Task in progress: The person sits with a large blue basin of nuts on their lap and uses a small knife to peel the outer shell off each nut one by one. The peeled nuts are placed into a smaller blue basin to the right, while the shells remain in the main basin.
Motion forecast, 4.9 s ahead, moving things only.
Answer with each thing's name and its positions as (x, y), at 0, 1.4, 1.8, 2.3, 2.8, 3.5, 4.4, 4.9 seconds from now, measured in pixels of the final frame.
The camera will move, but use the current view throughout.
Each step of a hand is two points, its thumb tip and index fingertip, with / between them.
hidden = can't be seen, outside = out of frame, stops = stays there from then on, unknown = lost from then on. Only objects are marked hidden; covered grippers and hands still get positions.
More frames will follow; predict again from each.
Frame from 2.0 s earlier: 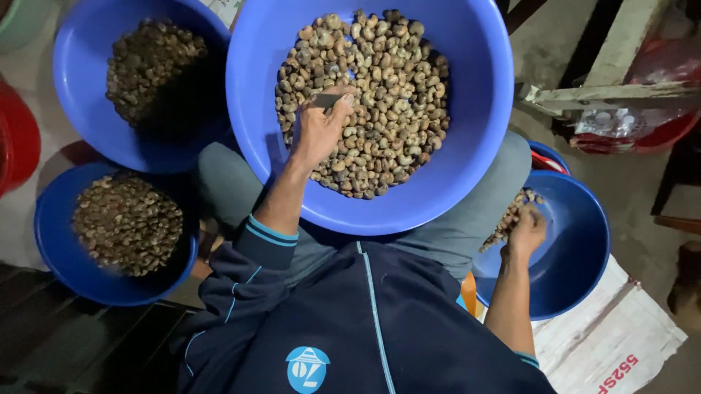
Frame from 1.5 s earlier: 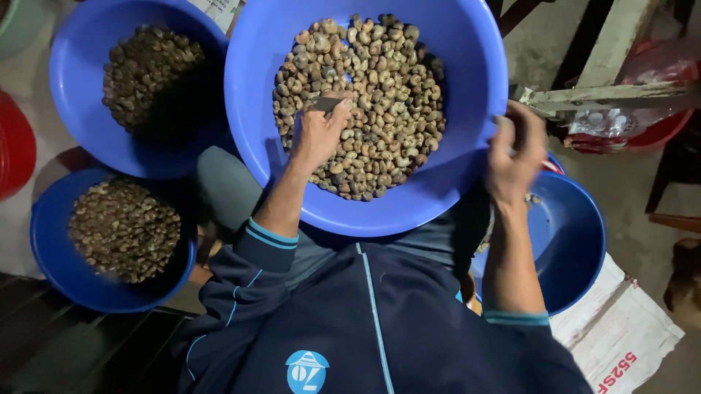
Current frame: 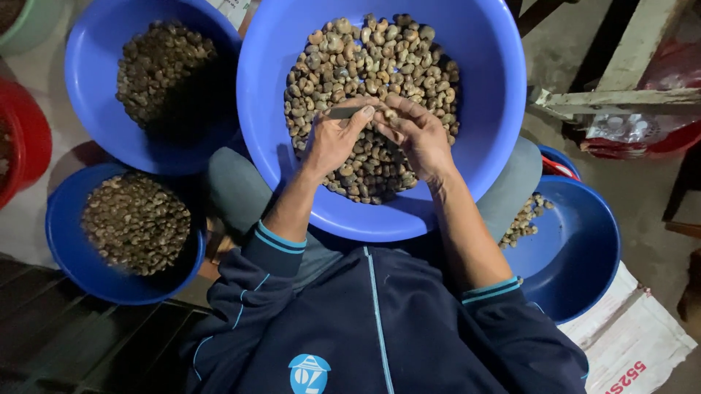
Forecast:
cashew nut: (388, 113) (381, 127) (383, 118) (384, 119) (383, 124) (383, 125) (421, 113) hidden
left hand: (368, 108)/(378, 102) (377, 114)/(385, 106) (369, 114)/(378, 107) (370, 115)/(379, 107) (372, 117)/(381, 111) (372, 117)/(381, 111) (361, 107)/(367, 104) (357, 110)/(363, 95)
right hand: (393, 119)/(390, 101) (378, 123)/(389, 108) (376, 124)/(388, 108) (378, 124)/(388, 111) (381, 122)/(387, 111) (380, 125)/(390, 110) (413, 117)/(426, 102) (532, 206)/(538, 209)

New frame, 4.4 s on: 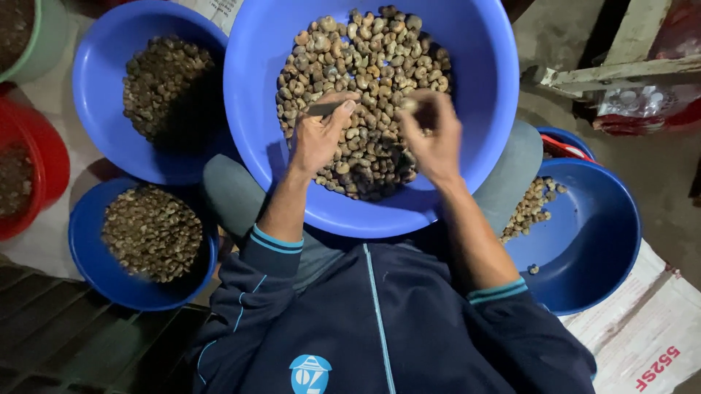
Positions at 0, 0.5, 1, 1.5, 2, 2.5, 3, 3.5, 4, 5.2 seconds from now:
cashew nut: hidden hidden hidden hidden (364, 109) (365, 107) (367, 107) (368, 109) (364, 112) (395, 105)
right hand: (401, 110)/(413, 93) (539, 191)/(546, 193) (530, 117)/(549, 96) (370, 105)/(367, 86) (367, 110)/(371, 101) (373, 112)/(368, 94) (376, 110)/(369, 95) (370, 114)/(367, 93) (369, 118)/(368, 97) (391, 112)/(397, 101)

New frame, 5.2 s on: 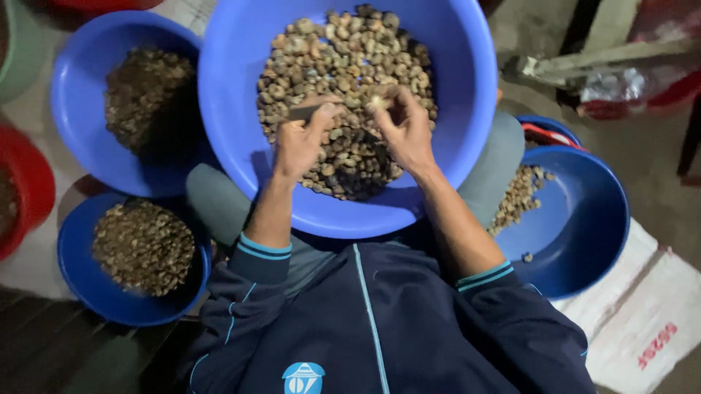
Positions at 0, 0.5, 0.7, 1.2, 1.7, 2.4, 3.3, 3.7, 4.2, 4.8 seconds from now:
cashew nut: hidden hidden hidden hidden hidden (350, 101) (345, 109) (342, 107) (342, 109) (395, 102)
left hand: (331, 105)/(337, 102) (340, 106)/(344, 93) (333, 106)/(336, 92) (323, 106)/(327, 91) (324, 110)/(329, 95) (330, 106)/(338, 92) (330, 109)/(339, 99) (325, 108)/(336, 101) (323, 111)/(333, 102) (317, 103)/(328, 92)
right hand: (374, 109)/(379, 98) (570, 188)/(585, 179) (577, 176)/(586, 166) (395, 100)/(384, 75) (373, 101)/(379, 91) (356, 102)/(350, 94) (341, 111)/(351, 101) (341, 112)/(351, 102) (341, 114)/(351, 104) (399, 102)/(392, 103)

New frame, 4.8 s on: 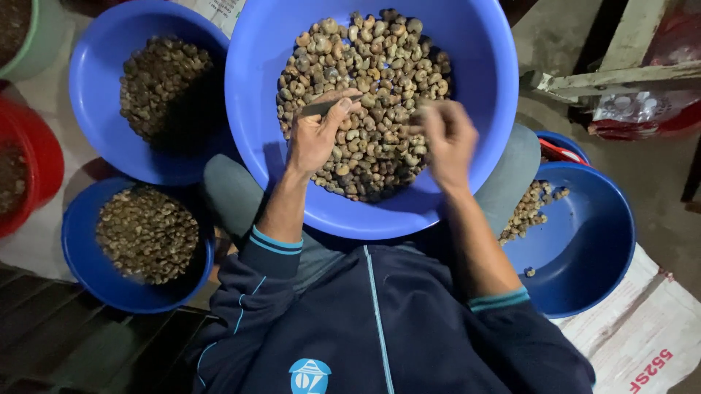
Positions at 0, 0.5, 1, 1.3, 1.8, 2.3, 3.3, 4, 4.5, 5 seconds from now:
small dark knife: (320, 107) (309, 102) (311, 106) (313, 108) (318, 107) (332, 116) stops
left hand: (342, 101)/(353, 91) (335, 99)/(341, 83) (339, 105)/(340, 87) (340, 105)/(343, 92) (341, 102)/(348, 91) (352, 110)/(362, 98) (361, 114)/(369, 106) stops
right hand: (425, 106)/(418, 107) (564, 208)/(548, 208) (509, 111)/(512, 94) (380, 69)/(388, 32) (386, 105)/(383, 97) (380, 112)/(382, 95) (373, 117)/(371, 99) (374, 119)/(372, 101) (376, 119)/(373, 100) (381, 115)/(375, 100)

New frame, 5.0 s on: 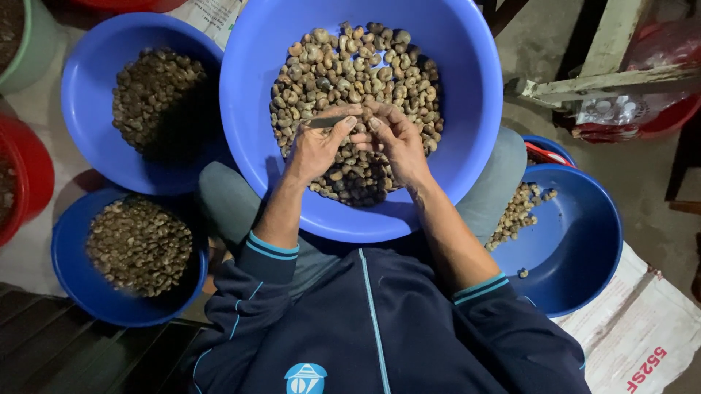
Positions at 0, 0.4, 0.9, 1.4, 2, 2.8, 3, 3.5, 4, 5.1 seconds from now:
cashew nut: (367, 116) (366, 120) (376, 119) (548, 184) hidden hidden hidden hidden hidden hidden
cashew nut: hidden hidden hidden hidden hidden (380, 110) (371, 112) (368, 118) (365, 121) (363, 122)
right hand: (374, 120)/(368, 106) (370, 124)/(370, 108) (371, 126)/(381, 110) (543, 178)/(556, 178) (548, 150)/(560, 139) (376, 111)/(387, 99) (370, 120)/(372, 102) (367, 124)/(370, 102) (363, 129)/(367, 107) (365, 124)/(363, 100)

